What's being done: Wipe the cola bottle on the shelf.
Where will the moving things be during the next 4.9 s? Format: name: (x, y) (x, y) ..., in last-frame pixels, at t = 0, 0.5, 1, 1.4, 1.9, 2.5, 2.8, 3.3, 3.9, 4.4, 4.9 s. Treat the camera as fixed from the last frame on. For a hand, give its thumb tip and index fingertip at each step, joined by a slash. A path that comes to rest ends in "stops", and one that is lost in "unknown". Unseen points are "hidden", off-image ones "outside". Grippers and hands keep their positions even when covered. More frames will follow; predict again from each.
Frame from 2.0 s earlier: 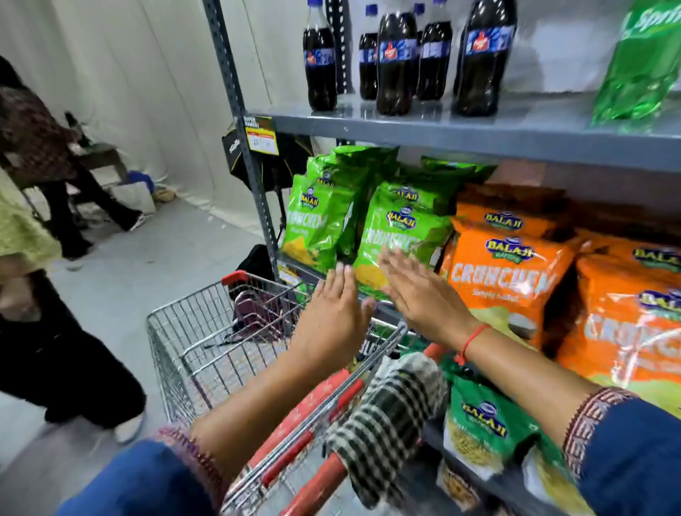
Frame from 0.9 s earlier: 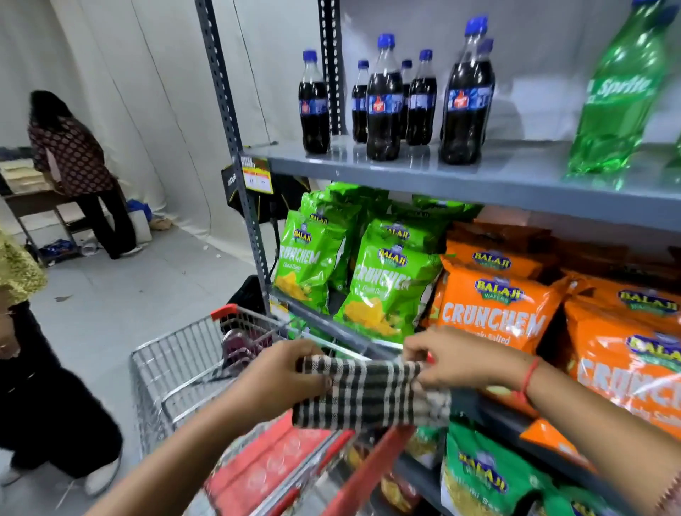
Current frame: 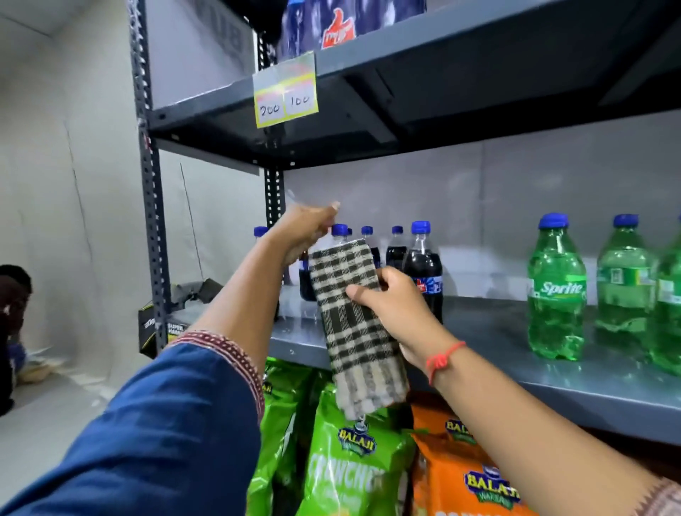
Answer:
black and white checkered rag: (356, 328) (335, 321) (324, 314) (319, 326) (321, 340) (319, 327) (320, 323) (323, 352) (314, 328) (319, 357) (404, 365)
left hand: (340, 205)/(336, 220) (348, 226)/(345, 230) (342, 222)/(357, 229) (346, 223)/(360, 230) (345, 225)/(359, 231) (344, 223)/(357, 229) (343, 224)/(357, 230) (343, 224)/(358, 230) (344, 223)/(357, 230) (344, 223)/(356, 229) (355, 163)/(363, 190)
right hand: (345, 288)/(353, 283) (348, 288)/(345, 267) (307, 323)/(331, 274) (308, 324)/(325, 291) (308, 331)/(331, 302) (307, 325)/(335, 291) (304, 322)/(331, 293) (304, 343)/(324, 306) (297, 330)/(327, 288) (321, 374)/(316, 364) (416, 380)/(406, 343)

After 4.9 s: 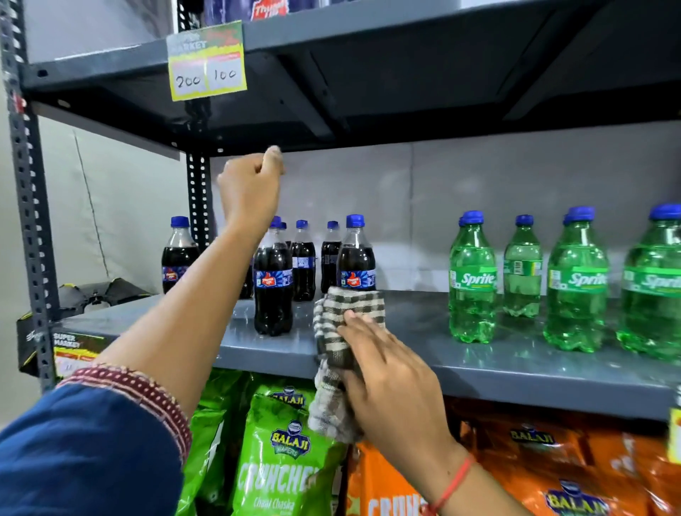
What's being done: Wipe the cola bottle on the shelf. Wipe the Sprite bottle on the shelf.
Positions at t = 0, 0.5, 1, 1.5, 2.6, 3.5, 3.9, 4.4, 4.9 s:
black and white checkered rag: (337, 360) (347, 322) (338, 319) (335, 330) (347, 302) (357, 309) (471, 317) (463, 317) (463, 317)
left hand: (288, 150)/(296, 179) (360, 212)/(368, 218) (365, 212)/(372, 217) (361, 212)/(370, 217) (365, 213)/(373, 217) (363, 212)/(368, 216) (377, 172)/(367, 161) (481, 208)/(487, 213) (480, 210)/(489, 213)
right hand: (349, 374)/(340, 337) (338, 312)/(348, 260) (323, 320)/(336, 270) (321, 329)/(335, 277) (346, 300)/(376, 244) (378, 323)/(388, 260) (490, 319)/(505, 240) (468, 300)/(477, 251) (488, 315)/(473, 267)

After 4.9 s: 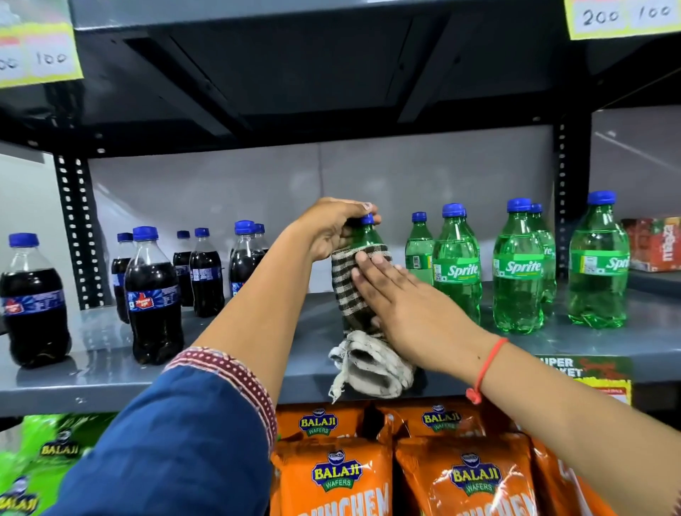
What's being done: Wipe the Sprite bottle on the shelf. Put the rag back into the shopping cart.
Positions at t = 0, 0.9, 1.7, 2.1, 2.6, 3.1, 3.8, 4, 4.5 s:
black and white checkered rag: (360, 317) (382, 312) (389, 327) (390, 330) (389, 309) (462, 329) (485, 466) (492, 479) outside
left hand: (370, 210)/(379, 212) (372, 210)/(380, 213) (372, 208)/(380, 212) (372, 209)/(380, 213) (374, 209)/(381, 213) (382, 189)/(390, 181) (449, 385)/(450, 338) (461, 417)/(471, 365) outside
right hand: (382, 312)/(367, 267) (399, 286)/(349, 255) (375, 314)/(355, 275) (380, 309)/(357, 273) (400, 308)/(358, 277) (456, 298)/(402, 259) (466, 377)/(459, 375) (462, 389)/(477, 395) outside

